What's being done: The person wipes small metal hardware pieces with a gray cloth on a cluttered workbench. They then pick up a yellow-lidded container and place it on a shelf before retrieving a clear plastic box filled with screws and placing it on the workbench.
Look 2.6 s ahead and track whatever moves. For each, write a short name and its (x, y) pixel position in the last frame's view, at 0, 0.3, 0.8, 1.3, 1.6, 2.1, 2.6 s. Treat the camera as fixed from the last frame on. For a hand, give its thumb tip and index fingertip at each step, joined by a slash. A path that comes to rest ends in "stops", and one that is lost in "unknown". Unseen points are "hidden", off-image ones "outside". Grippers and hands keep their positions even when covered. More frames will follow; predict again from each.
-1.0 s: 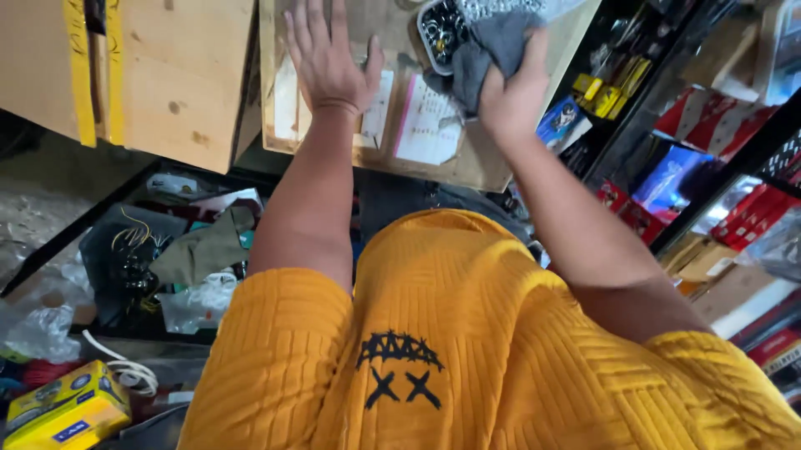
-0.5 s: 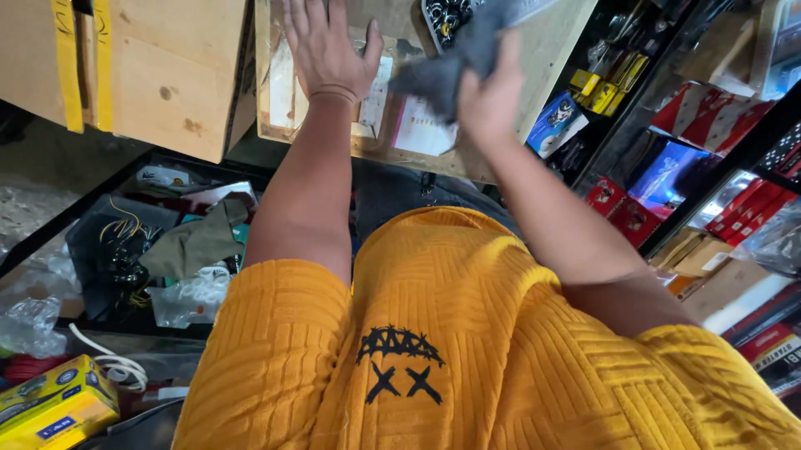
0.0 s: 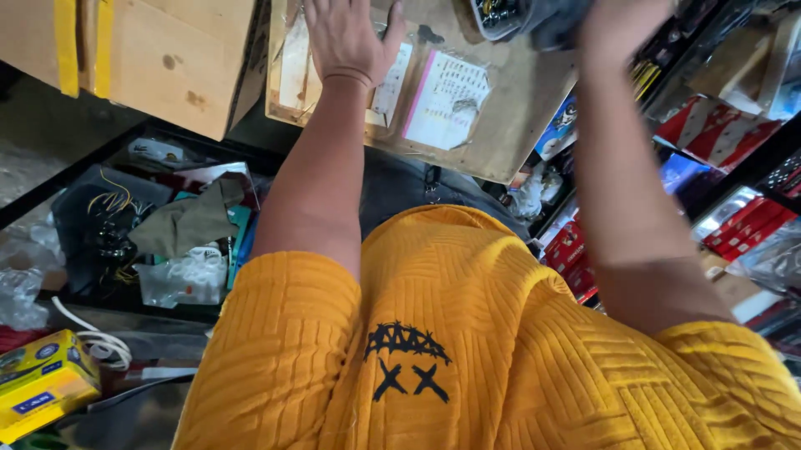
gray cloth: (553, 21) (502, 31) (486, 31) (510, 42) (491, 63) (536, 38) (536, 27)
right hand: outside (549, 13)/outside (510, 32)/outside (534, 35)/(539, 17) (523, 81)/(530, 48) (579, 23)/outside (575, 5)/outside

